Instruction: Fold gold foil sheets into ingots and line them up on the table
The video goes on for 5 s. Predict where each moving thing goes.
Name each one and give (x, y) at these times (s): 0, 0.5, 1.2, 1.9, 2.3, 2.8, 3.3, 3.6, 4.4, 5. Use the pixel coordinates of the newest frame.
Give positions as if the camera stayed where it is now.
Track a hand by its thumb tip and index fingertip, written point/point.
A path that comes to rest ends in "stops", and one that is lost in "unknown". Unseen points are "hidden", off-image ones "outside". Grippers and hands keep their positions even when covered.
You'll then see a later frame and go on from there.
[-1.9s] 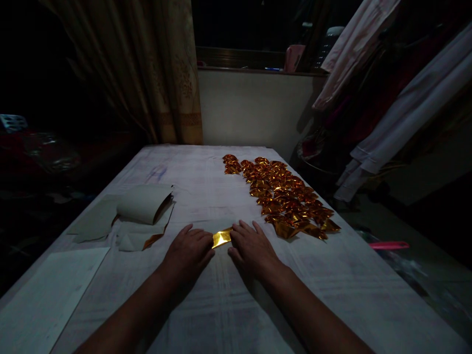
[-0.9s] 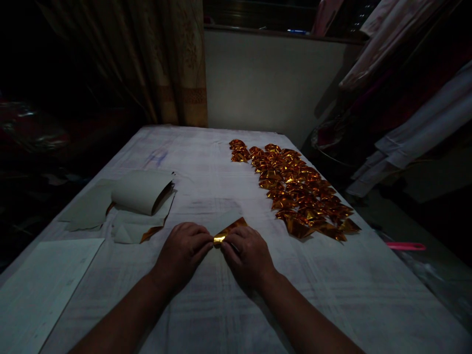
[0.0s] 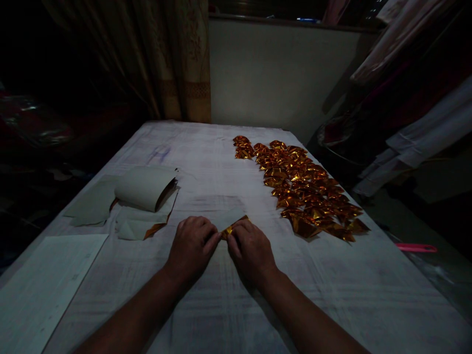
gold foil sheet: (223, 230) (224, 230) (222, 230) (225, 230) (226, 229) (228, 228) (229, 227) (234, 230) (231, 234) (229, 243)
left hand: (220, 234)/(216, 238) (218, 232)/(215, 238) (218, 233)/(214, 238) (216, 233)/(214, 238) (220, 233)/(215, 237) (218, 232)/(215, 235) (211, 231)/(215, 232) (225, 249)/(234, 240) (220, 239)/(225, 237) (223, 254)/(229, 246)
right hand: (232, 234)/(229, 239) (232, 233)/(230, 238) (228, 235)/(225, 236) (231, 255)/(225, 240) (230, 256)/(224, 239) (230, 255)/(224, 239) (235, 255)/(229, 244) (236, 255)/(228, 240) (244, 248)/(233, 236) (236, 250)/(231, 249)

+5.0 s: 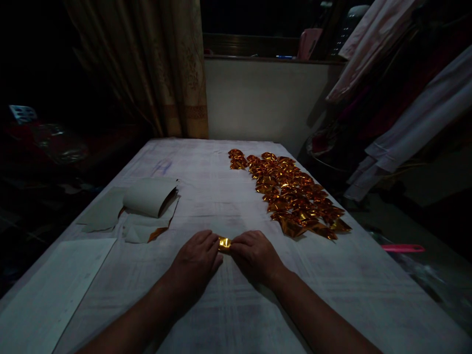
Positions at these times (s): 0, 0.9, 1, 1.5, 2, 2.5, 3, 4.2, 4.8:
left hand: (219, 253)/(225, 246) (223, 268)/(233, 247) (223, 268)/(234, 248) (223, 269)/(232, 249) (227, 270)/(232, 250) (221, 269)/(229, 255) (223, 267)/(231, 254) (212, 247)/(214, 242) (216, 248)/(213, 250)
right hand: (231, 250)/(227, 249) (235, 242)/(237, 248) (234, 242)/(237, 247) (234, 243)/(238, 246) (234, 243)/(238, 245) (240, 242)/(237, 244) (231, 239)/(236, 241) (229, 252)/(229, 247) (234, 250)/(230, 246)

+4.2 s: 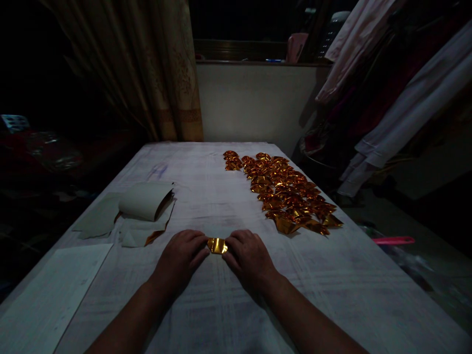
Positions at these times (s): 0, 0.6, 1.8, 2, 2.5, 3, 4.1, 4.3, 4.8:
left hand: (208, 247)/(210, 243) (212, 248)/(209, 251) (210, 245)/(210, 244) (211, 246)/(215, 243) (210, 248)/(218, 240) (205, 251)/(215, 243) (212, 279)/(216, 248) (210, 278)/(215, 249) (207, 271)/(214, 248)
right hand: (225, 252)/(225, 247) (230, 250)/(226, 246) (233, 239)/(232, 241) (234, 238)/(232, 241) (215, 258)/(215, 235) unknown

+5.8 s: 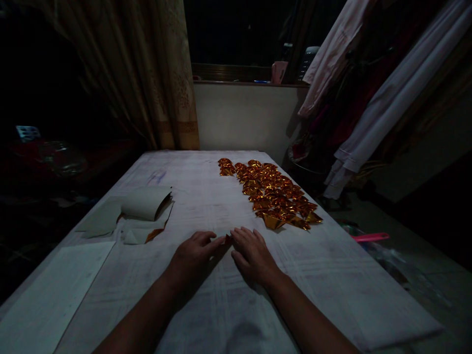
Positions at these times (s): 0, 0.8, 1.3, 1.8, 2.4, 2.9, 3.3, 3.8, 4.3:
gold foil sheet: (223, 242) (216, 232) (217, 231) (218, 233) stops
left hand: (217, 249)/(226, 238) (215, 248)/(222, 245) (213, 249)/(222, 243) (213, 253)/(222, 243) (214, 257)/(222, 250) (216, 260)/(223, 248) (214, 262)/(223, 248) (211, 264)/(223, 251) (207, 269)/(223, 252)
right hand: (237, 253)/(229, 233) (237, 240)/(223, 228) (226, 245)/(224, 247) (227, 245)/(223, 242) (227, 243)/(224, 244) (225, 239)/(225, 242) (225, 241)/(226, 242) (224, 243)/(225, 239) (227, 238)/(227, 238)

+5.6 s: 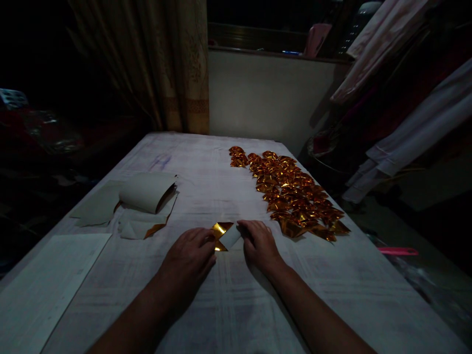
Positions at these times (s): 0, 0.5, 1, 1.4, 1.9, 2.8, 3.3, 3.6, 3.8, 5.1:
left hand: (212, 254)/(218, 251) (206, 244)/(213, 242) (218, 264)/(225, 253) (220, 271)/(232, 246) (222, 271)/(232, 248) (222, 272)/(233, 252) (223, 270)/(234, 249) (225, 269)/(233, 247) (226, 271)/(233, 247) (222, 273)/(230, 256)
right hand: (248, 236)/(236, 224) (235, 245)/(230, 244) (235, 244)/(233, 237) (235, 242)/(234, 237) (237, 243)/(229, 241) (237, 243)/(235, 242) (237, 241)/(236, 242) (241, 238)/(238, 239) stops

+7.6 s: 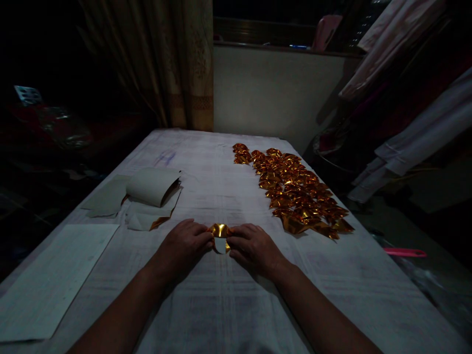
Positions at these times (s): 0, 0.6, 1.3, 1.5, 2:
left hand: (212, 243)/(213, 241) (208, 238)/(213, 239) (211, 234)/(207, 239) (210, 233)/(207, 236) (211, 234)/(220, 229)
right hand: (231, 251)/(223, 243) (231, 242)/(226, 242) (235, 235)/(233, 236) (235, 235)/(234, 236) (234, 234)/(230, 234)

